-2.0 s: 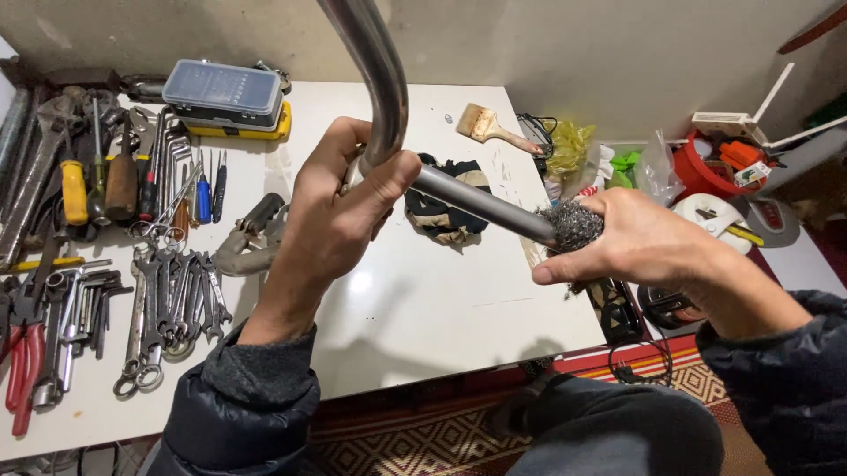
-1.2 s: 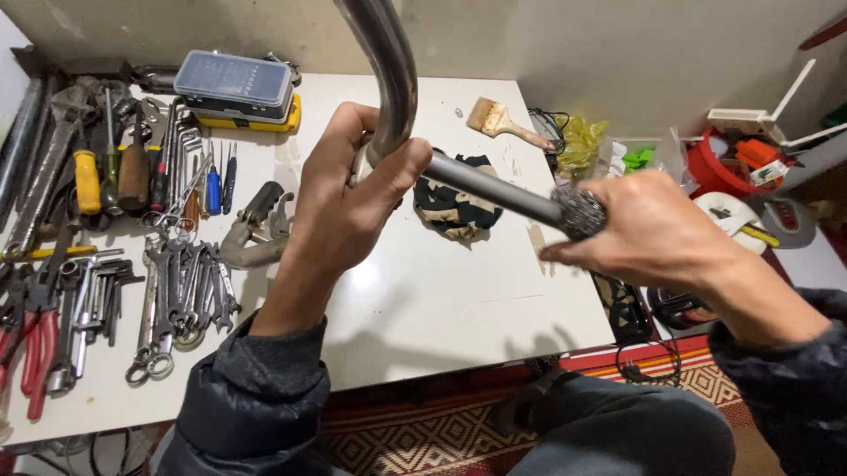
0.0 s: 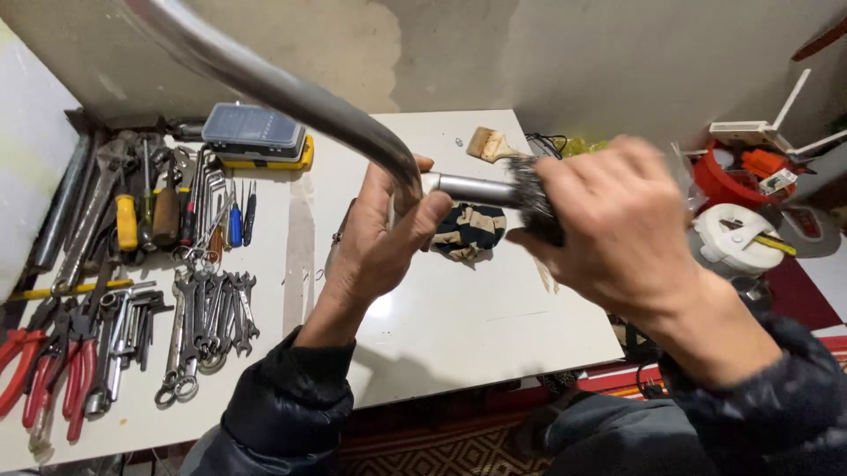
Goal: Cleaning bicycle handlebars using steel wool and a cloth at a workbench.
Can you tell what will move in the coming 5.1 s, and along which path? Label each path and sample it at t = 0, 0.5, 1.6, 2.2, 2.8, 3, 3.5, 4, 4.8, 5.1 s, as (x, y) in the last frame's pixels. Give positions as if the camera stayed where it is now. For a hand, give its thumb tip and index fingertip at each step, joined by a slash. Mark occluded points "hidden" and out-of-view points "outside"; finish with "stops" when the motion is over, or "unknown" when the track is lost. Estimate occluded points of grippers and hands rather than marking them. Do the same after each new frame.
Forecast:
metal bicycle handlebar: (417, 185) (426, 203) (414, 232) (397, 229) (379, 238) (372, 241) (384, 236) (378, 241) (377, 243) (367, 247)
steel wool pad: (535, 201) (508, 195) (480, 219) (423, 217) (437, 224) (478, 213) (453, 218) (406, 234) (445, 236) (448, 236)
left hand: (441, 196)/(431, 168) (428, 240)/(420, 158) (415, 200)/(429, 234) (405, 198)/(406, 224) (385, 210)/(385, 239) (378, 214)/(375, 240) (388, 211)/(386, 237) (383, 210)/(379, 236) (386, 218)/(377, 241) (372, 221)/(365, 243)
right hand: (513, 224)/(538, 167) (497, 219)/(501, 194) (474, 231)/(471, 207) (428, 249)/(419, 187) (437, 233)/(443, 209) (478, 227)/(485, 206) (453, 213)/(457, 203) (414, 217)/(414, 225) (444, 238)/(447, 224) (436, 236)/(452, 228)

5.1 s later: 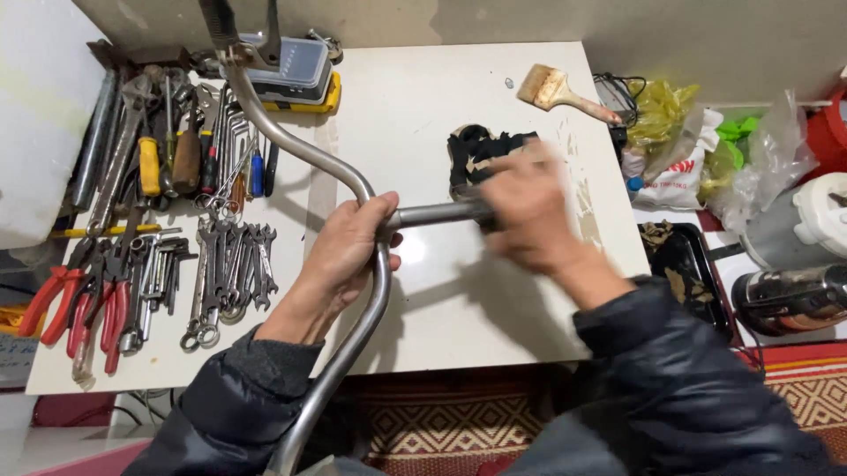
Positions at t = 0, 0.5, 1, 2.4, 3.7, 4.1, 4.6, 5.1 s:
metal bicycle handlebar: (386, 221) (363, 225) (365, 227) (416, 247) (424, 242) stops
steel wool pad: (484, 209) (546, 197) (535, 196) (487, 238) (468, 266) (445, 274) (464, 268) (430, 227)
left hand: (392, 192)/(385, 216) (370, 197)/(367, 217) (369, 199)/(370, 221) (430, 205)/(420, 231) (419, 192)/(430, 217) (422, 190)/(434, 220) (423, 192)/(435, 219) (410, 191)/(424, 218)
right hand: (470, 208)/(490, 199) (529, 223)/(551, 192) (506, 234)/(524, 176) (478, 286)/(489, 266) (440, 217)/(470, 245) (418, 221)/(453, 244) (440, 209)/(468, 242) (411, 259)/(439, 220)

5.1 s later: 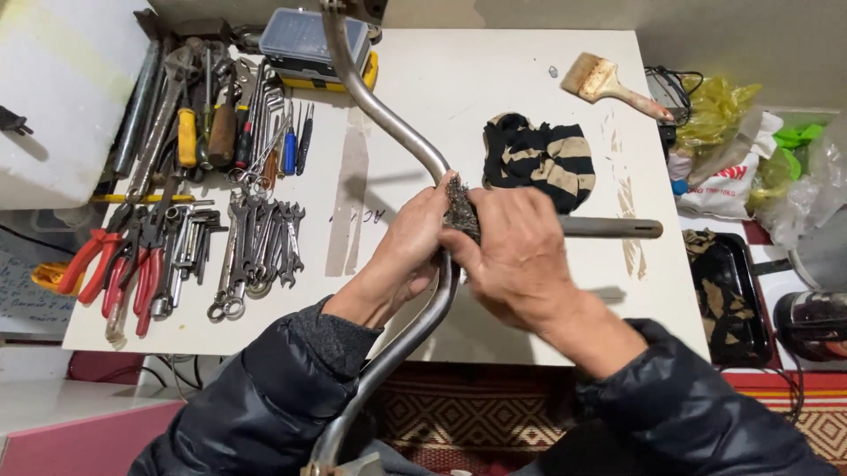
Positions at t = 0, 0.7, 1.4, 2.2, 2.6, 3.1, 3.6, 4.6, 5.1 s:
metal bicycle handlebar: (450, 227) (452, 222) (454, 228) (457, 229) (450, 233) (439, 205) (380, 151) (373, 154) (370, 149)
steel wool pad: (461, 212) (467, 207) (474, 220) (483, 235) (468, 237) (521, 189) (537, 209) (584, 126) (589, 6)
black and beige striped cloth: (537, 159) (537, 159) (537, 159) (537, 159) (537, 159) (537, 159) (537, 159) (524, 136) (519, 48)
left hand: (441, 174)/(452, 204) (452, 171)/(461, 205) (446, 179)/(466, 212) (437, 177)/(456, 206) (446, 186)/(464, 218) (423, 164)/(441, 192) (337, 107)/(369, 128) (326, 113)/(352, 130) (324, 107)/(352, 127)
right hand: (439, 243)/(470, 205) (448, 228)/(480, 218) (444, 202)/(476, 218) (466, 188)/(479, 191) (449, 252)/(471, 219) (514, 154)/(513, 169) (537, 169)/(521, 189) (565, 136)/(571, 113) (550, 20)/outside

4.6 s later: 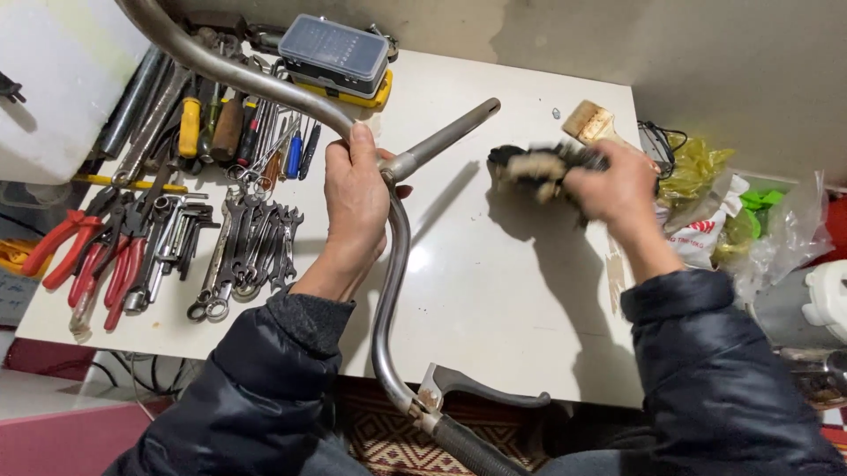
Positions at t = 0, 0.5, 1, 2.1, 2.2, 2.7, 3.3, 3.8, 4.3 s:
metal bicycle handlebar: (392, 172) (391, 167) (399, 169) (448, 189) (451, 197) (458, 207) (419, 204) (410, 209) (412, 211)
steel wool pad: (589, 169) (608, 63) (436, 283) (499, 274) (504, 278) (517, 284) (522, 250) hidden hidden
black and beige striped cloth: (533, 172) (539, 90) (407, 124) stops
left hand: (354, 126)/(373, 146) (353, 121)/(375, 143) (366, 116)/(374, 138) (453, 161)/(446, 150) (462, 172)/(456, 162) (490, 219)/(477, 201) (452, 220)/(442, 238) (456, 210)/(395, 252) (453, 215)/(393, 255)
right hand: (570, 176)/(577, 156) (572, 69)/(609, 24) (404, 253)/(422, 242) (473, 268)/(470, 237) (480, 270)/(475, 239) (499, 272)/(490, 246) (495, 255)/(520, 234) (487, 204)/(484, 220) (481, 229)/(477, 219)

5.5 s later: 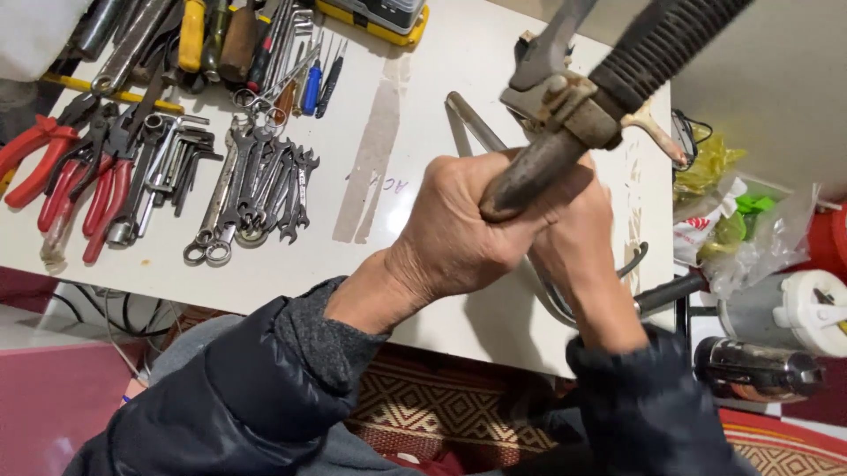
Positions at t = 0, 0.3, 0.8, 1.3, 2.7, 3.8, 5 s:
right hand: (540, 188)/(539, 191) (563, 203)/(560, 195) (542, 202)/(538, 197) (523, 236)/(521, 231) (553, 152)/(551, 145) (530, 208)/(545, 210) (543, 193)/(560, 188)

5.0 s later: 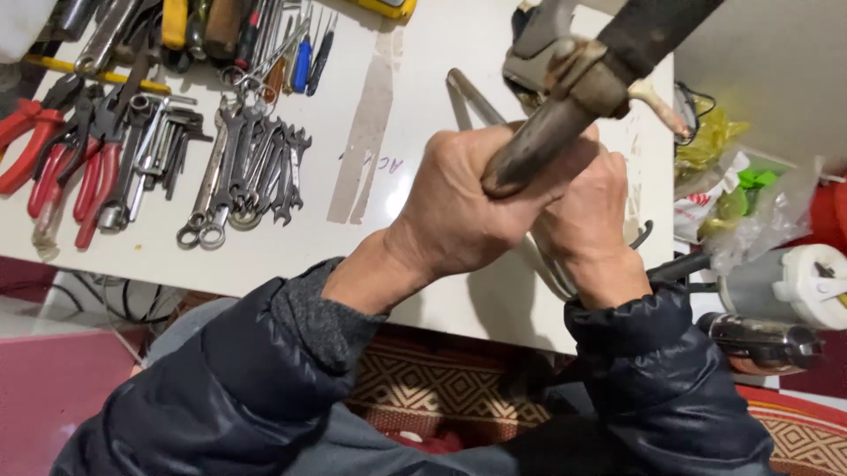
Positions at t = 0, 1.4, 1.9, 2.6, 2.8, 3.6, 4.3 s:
left hand: (579, 171)/(502, 204) (579, 172)/(491, 206) (584, 175)/(510, 216) (587, 174)/(513, 216) (585, 174)/(501, 214) (592, 174)/(516, 214) (593, 175)/(508, 210)
right hand: (541, 167)/(558, 161) (543, 151)/(543, 149) (554, 170)/(558, 164) (551, 187)/(562, 187) (589, 175)/(585, 192) (561, 192)/(566, 191) (528, 206)/(546, 203)

